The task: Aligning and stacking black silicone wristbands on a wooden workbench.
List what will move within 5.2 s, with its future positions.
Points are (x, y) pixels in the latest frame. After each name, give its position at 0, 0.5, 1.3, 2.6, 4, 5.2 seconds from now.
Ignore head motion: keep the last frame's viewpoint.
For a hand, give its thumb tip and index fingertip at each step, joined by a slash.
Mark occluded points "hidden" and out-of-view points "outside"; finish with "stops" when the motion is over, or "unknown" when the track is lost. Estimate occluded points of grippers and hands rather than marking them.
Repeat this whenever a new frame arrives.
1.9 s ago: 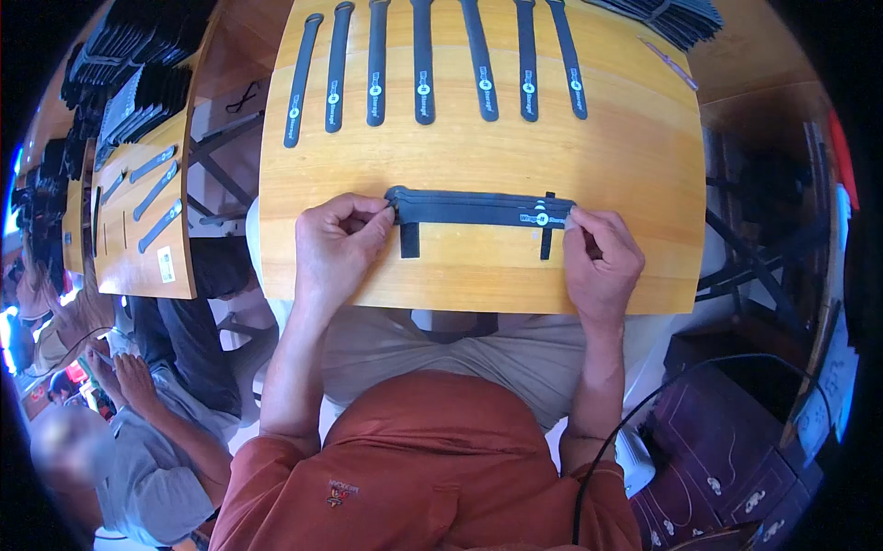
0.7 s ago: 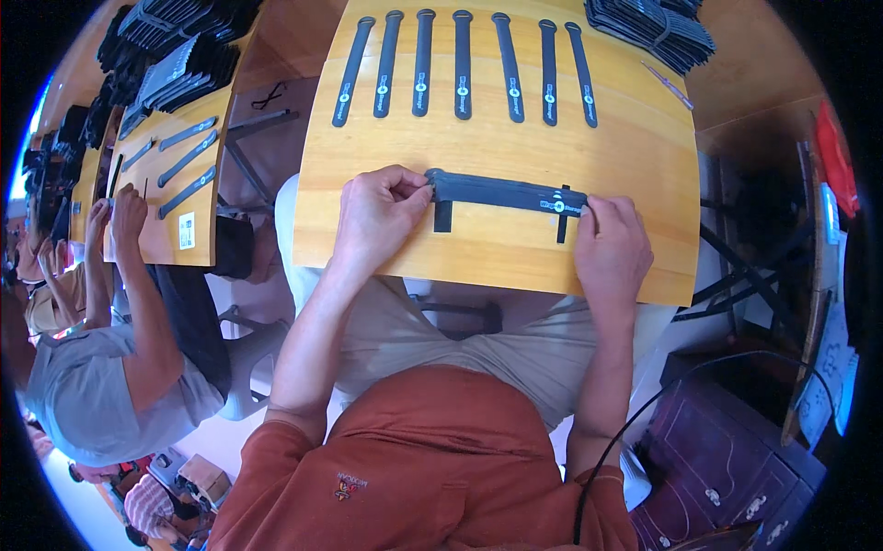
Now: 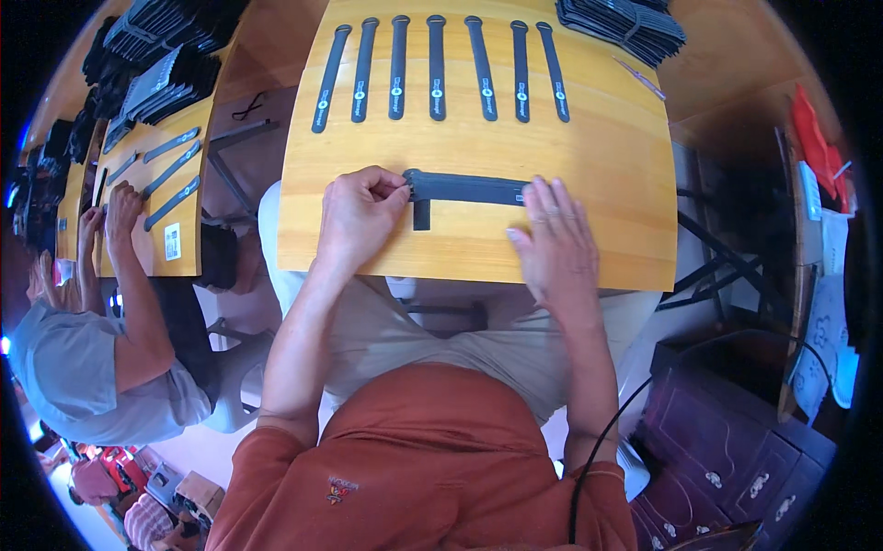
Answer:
black strap with green logo: (555, 69) (555, 69) (604, 145) (533, 297) (486, 200) (485, 200)
left hand: (403, 192)/(398, 187) (397, 194)/(398, 186) (387, 216)/(403, 186) (517, 259)/(527, 268) (406, 199)/(407, 197) (404, 200)/(402, 197)
right hand: (510, 233)/(528, 191) (537, 229)/(553, 193) (591, 227)/(602, 204) (555, 346)/(558, 341) (567, 210)/(566, 196) (566, 211)/(567, 201)

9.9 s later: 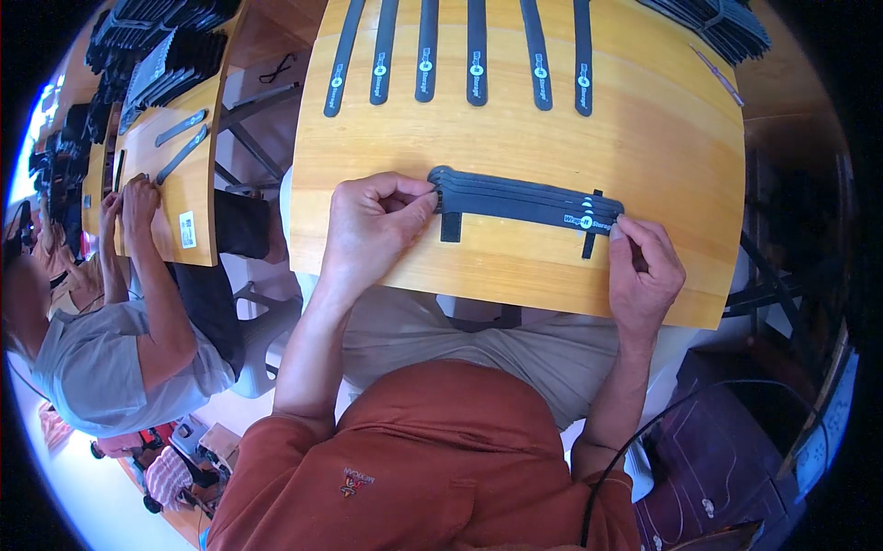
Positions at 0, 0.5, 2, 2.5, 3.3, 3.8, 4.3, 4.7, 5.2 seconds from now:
black strap with green logo: (582, 50) (582, 50) (582, 50) (582, 50) (582, 50) (665, 118) (682, 273) (628, 379) (542, 358)
left hand: (432, 199)/(433, 194) (432, 197)/(431, 193) (433, 188)/(431, 183) (434, 203)/(431, 174) unknown
right hand: (619, 230)/(619, 218) (617, 229)/(619, 219) (458, 242)/(477, 187) unknown

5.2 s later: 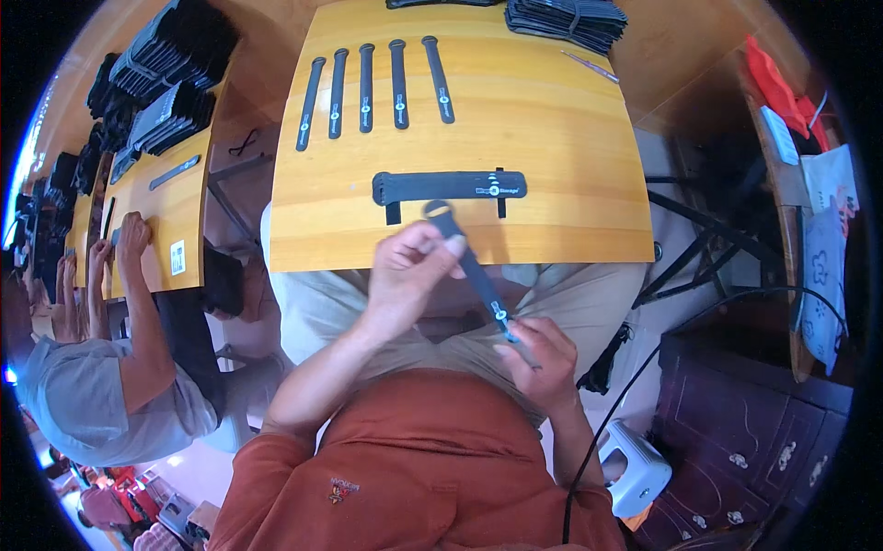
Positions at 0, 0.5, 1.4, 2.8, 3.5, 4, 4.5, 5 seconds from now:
black strap with green logo: (477, 280) (447, 230) (442, 189) stops
left hand: (456, 248)/(466, 247) (374, 223)/(377, 221) (378, 204)/(378, 204) (376, 207)/(378, 208) stops
right hand: (511, 339)/(512, 327) (537, 249)/(538, 239) (529, 193)/(529, 183) (527, 196)/(529, 190) stops

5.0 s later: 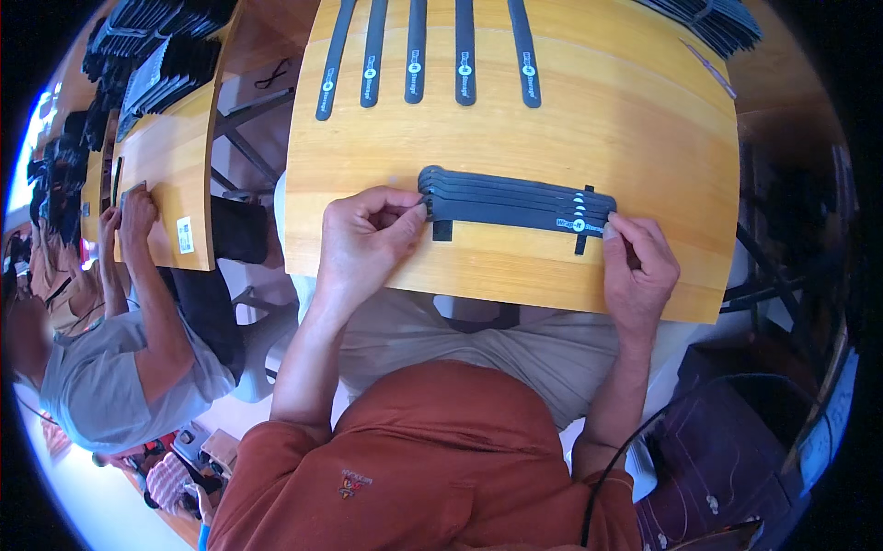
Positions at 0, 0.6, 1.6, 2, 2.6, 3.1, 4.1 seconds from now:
right hand: (610, 228)/(612, 217) (609, 227)/(610, 219) (610, 227)/(611, 217) (608, 227)/(608, 216) (522, 230)/(528, 195) (444, 245)/(456, 193) (583, 233)/(605, 197)

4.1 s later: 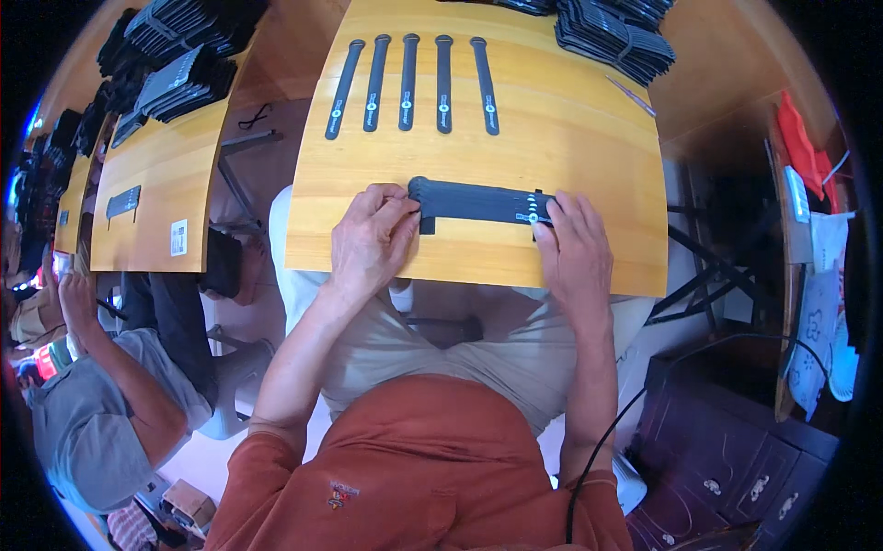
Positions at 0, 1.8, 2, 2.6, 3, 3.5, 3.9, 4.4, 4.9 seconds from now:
black strap with green logo: (486, 84) (458, 255) (467, 245) (483, 221) stops
left hand: (411, 218)/(411, 206) (400, 224)/(424, 226) (412, 233)/(420, 236) (411, 217)/(408, 217) (411, 212)/(415, 211) (407, 212)/(409, 210) (409, 216)/(408, 215) stops
right hand: (538, 229)/(552, 202) (532, 283)/(528, 276) (544, 271)/(543, 260) (553, 237)/(559, 224) (558, 230)/(560, 214) (559, 224)/(559, 213) (560, 228)/(561, 216) stops

